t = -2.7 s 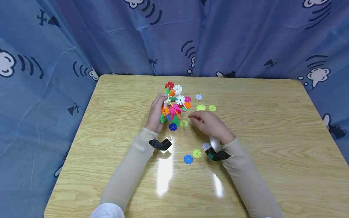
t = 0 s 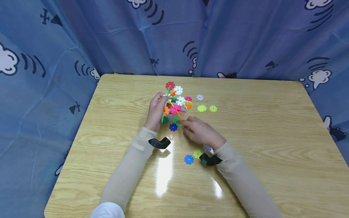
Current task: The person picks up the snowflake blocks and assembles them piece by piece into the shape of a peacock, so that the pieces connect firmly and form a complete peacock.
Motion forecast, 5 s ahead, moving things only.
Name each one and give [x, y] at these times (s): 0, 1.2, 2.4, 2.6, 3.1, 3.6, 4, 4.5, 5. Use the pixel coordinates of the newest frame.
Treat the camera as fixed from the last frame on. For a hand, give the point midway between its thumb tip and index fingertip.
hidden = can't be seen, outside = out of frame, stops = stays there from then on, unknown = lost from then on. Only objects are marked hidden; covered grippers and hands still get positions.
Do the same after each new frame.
multicolored snowflake block assembly: [174, 105] [175, 105] [182, 110] [182, 110] [182, 111] [184, 111] [185, 112] [186, 112] [183, 109]
yellow-green snowflake block: [188, 104] [189, 104] [197, 114] [196, 114] [196, 114] hidden hidden hidden hidden
dark blue snowflake block: [173, 127] [190, 130] [197, 109] [197, 108] [196, 108] [198, 107] [199, 107] [200, 106] [197, 104]
green snowflake block: [178, 123] [187, 124] stops
left hand: [174, 98] [175, 99] [184, 105] [184, 106] [185, 105] [185, 107] [187, 108] [187, 108] [184, 105]
right hand: [187, 125] [196, 133] [204, 108] [203, 108] [202, 108] [203, 106] [204, 106] [205, 105] [206, 103]

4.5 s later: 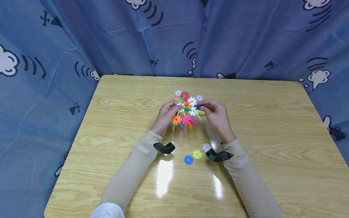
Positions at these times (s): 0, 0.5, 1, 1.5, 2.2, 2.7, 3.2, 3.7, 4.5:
green snowflake block: [186, 124] [186, 124] [185, 125] [189, 127] [195, 114] [200, 104] [196, 107] stops
right hand: [205, 106] [205, 104] [194, 126] [194, 127] [202, 119] [207, 104] [205, 106] stops

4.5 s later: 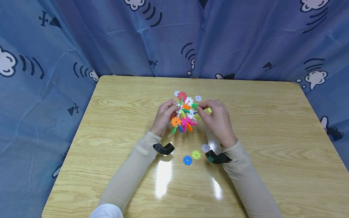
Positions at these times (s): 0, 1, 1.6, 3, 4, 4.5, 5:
multicolored snowflake block assembly: [184, 114] [183, 114] [184, 114] [183, 115] [184, 115] [180, 112] [177, 107]
yellow-green snowflake block: hidden hidden hidden [196, 122] [197, 122] [194, 119] [191, 112]
dark blue snowflake block: hidden hidden hidden [197, 116] [199, 116] [195, 113] [192, 107]
green snowflake block: [195, 106] [196, 106] [195, 107] [198, 106] [197, 108] [196, 104] [192, 98]
left hand: [185, 109] [184, 108] [184, 109] [183, 110] [185, 110] [181, 106] [178, 101]
right hand: [204, 108] [205, 110] [204, 111] [206, 107] [205, 108] [209, 104] [194, 147]

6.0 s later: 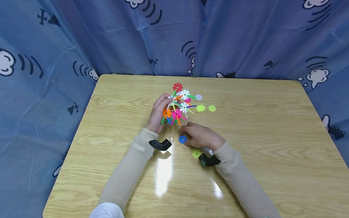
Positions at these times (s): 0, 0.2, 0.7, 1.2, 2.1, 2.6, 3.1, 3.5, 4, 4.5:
multicolored snowflake block assembly: [178, 107] [178, 106] [181, 111] [183, 113] [182, 113] [183, 113] [180, 110] [178, 109] stops
yellow-green snowflake block: [191, 111] [192, 111] [193, 119] [195, 122] [194, 120] [194, 121] [192, 117] [190, 115] stops
dark blue snowflake block: [192, 107] [192, 107] [195, 114] [197, 117] [196, 115] [196, 116] [193, 112] [192, 110] stops
green snowflake block: [192, 97] [192, 97] [197, 105] [199, 108] [196, 110] [197, 111] [194, 106] [193, 104] stops
blue snowflake block: [183, 139] [186, 137] [205, 102] [203, 103] [199, 106] [199, 106] [196, 101] [194, 99] stops
pale lavender snowflake block: [206, 147] [206, 147] [206, 147] [206, 147] [206, 147] [206, 147] [206, 147] [206, 147] [206, 147] [202, 137]
left hand: [178, 100] [178, 100] [182, 104] [185, 106] [184, 105] [185, 106] [181, 104] [180, 102] stops
right hand: [189, 140] [191, 136] [211, 102] [209, 103] [205, 107] [205, 107] [210, 102] [207, 113] [206, 122] [207, 135]

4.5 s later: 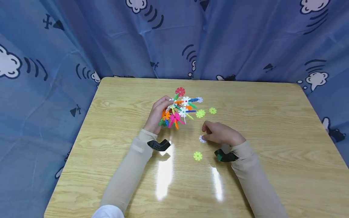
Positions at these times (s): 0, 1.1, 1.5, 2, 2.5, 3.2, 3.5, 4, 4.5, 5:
multicolored snowflake block assembly: [177, 110] [185, 120] [186, 121] [185, 121] [185, 121] [192, 125] [195, 127] [196, 127] [188, 110] [185, 108]
yellow-green snowflake block: [190, 116] [195, 132] [196, 133] [192, 133] [193, 132] [200, 138] [204, 141] [206, 139] hidden hidden
dark blue snowflake block: [191, 111] [198, 127] [199, 128] [195, 129] [197, 127] hidden hidden hidden [201, 109] [199, 105]
green snowflake block: [193, 106] [201, 122] [201, 124] [198, 125] [199, 123] [206, 131] [210, 132] [211, 131] [201, 105] [199, 100]
blue snowflake block: [194, 100] [204, 117] [204, 120] [202, 121] [203, 119] [210, 127] [213, 128] [214, 127] [202, 99] [198, 95]
pale lavender snowflake block: [202, 139] [205, 113] [204, 114] [201, 115] [201, 113] hidden hidden hidden [199, 94] [195, 90]
left hand: [179, 103] [188, 114] [190, 115] [189, 114] [190, 114] [196, 119] [199, 121] [201, 120] [187, 105] [185, 103]
right hand: [208, 136] [211, 112] [210, 114] [208, 116] [207, 114] [207, 110] [206, 113] [207, 114] [204, 139] [203, 143]

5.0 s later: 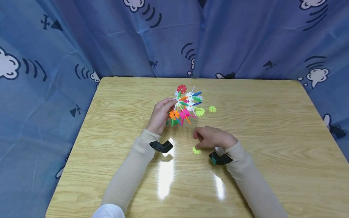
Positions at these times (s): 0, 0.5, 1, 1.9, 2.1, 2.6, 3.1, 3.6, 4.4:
multicolored snowflake block assembly: [184, 107] [183, 107] [186, 115] [189, 123] [189, 124] [187, 128] [189, 136] [187, 130] [187, 130]
yellow-green snowflake block: hidden hidden [198, 122] [197, 136] [197, 137] [196, 140] stops
dark blue snowflake block: [198, 104] [197, 105] [201, 117] [201, 132] [201, 133] stops
green snowflake block: [197, 99] [197, 101] [201, 113] [204, 128] [204, 130] stops
blue snowflake block: [197, 94] [197, 95] [202, 108] [207, 124] [207, 126] [206, 128] [205, 127] stops
pale lavender snowflake block: [193, 89] [193, 90] [198, 100] [208, 118] [208, 119] [206, 122] [204, 121] stops
yellow-green snowflake block: [197, 150] [198, 132] [211, 108] [206, 110] [205, 111] [203, 113] [199, 118] [201, 112] [202, 113]
left hand: [183, 102] [183, 102] [187, 109] [196, 112] [198, 111] [198, 115] [199, 119] [197, 114] [197, 115]
right hand: [202, 142] [203, 132] [214, 111] [213, 110] [212, 112] [210, 115] [207, 120] [209, 114] [210, 115]

